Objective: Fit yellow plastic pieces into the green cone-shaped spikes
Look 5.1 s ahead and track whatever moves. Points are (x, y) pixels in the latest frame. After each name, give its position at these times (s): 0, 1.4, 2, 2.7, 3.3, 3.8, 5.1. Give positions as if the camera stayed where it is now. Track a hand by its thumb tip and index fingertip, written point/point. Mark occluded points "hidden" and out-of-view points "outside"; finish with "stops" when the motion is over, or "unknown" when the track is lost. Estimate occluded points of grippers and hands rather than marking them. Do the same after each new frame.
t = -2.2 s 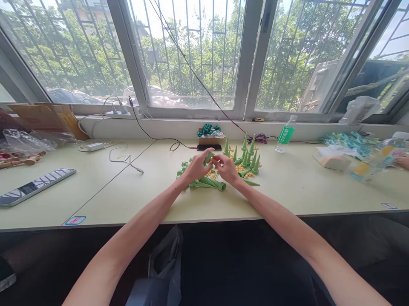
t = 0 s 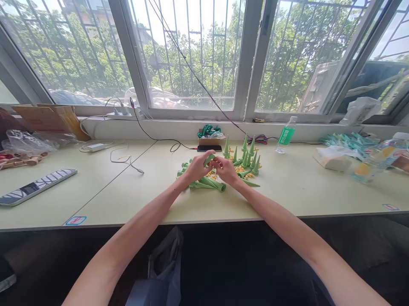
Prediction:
left hand: (211, 165)/(216, 154) (212, 156)/(212, 149) (210, 153)/(212, 153) (214, 158)/(215, 154) (215, 158)/(216, 154) (215, 161)/(217, 155) (216, 159)/(211, 168)
right hand: (212, 161)/(210, 166) (212, 160)/(212, 158) (213, 160)/(212, 159) (218, 156)/(220, 166) (217, 154)/(220, 165) (218, 153)/(221, 166) (219, 153)/(220, 162)

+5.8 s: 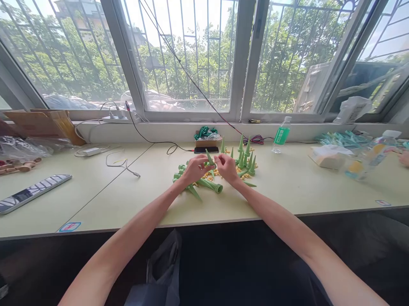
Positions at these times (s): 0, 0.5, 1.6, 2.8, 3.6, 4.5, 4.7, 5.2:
left hand: (215, 166)/(214, 164) (214, 165)/(213, 164) (212, 160)/(209, 163) (208, 154)/(208, 166) (212, 161)/(206, 171) (213, 160)/(211, 158) (209, 154)/(206, 170) (210, 160)/(208, 173)

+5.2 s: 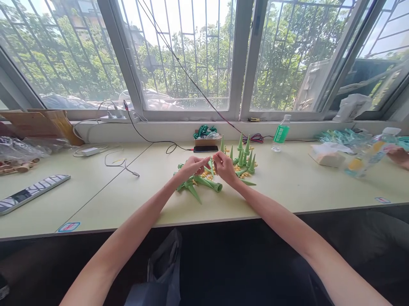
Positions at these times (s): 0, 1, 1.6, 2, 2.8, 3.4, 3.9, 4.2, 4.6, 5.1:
left hand: (210, 159)/(207, 172) (214, 163)/(212, 160) (212, 157)/(214, 169) (214, 164)/(210, 170) (215, 165)/(215, 162) (213, 156)/(212, 169) (215, 165)/(209, 169) (216, 166)/(209, 166) (216, 164)/(212, 159) (212, 156)/(214, 166)

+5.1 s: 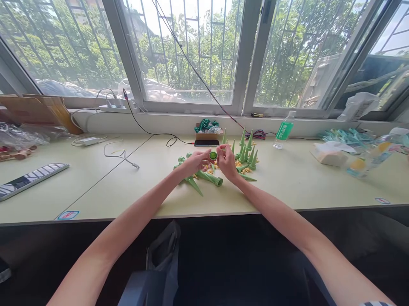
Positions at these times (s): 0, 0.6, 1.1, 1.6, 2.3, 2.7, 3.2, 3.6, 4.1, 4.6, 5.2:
green cone-shaped spike: (213, 156) (212, 151) (212, 155) (215, 156) (213, 157) (214, 157) (212, 158) (212, 151) (215, 152) (210, 146) (209, 145)
left hand: (213, 150)/(214, 160) (216, 160)/(214, 159) (215, 158)/(216, 155) (213, 151)/(212, 164) (216, 158)/(211, 160) (211, 158)/(215, 157) (213, 149)/(212, 161) (215, 155)/(211, 162) (215, 157)/(218, 156) (213, 154)/(214, 153) (212, 153)/(213, 151)

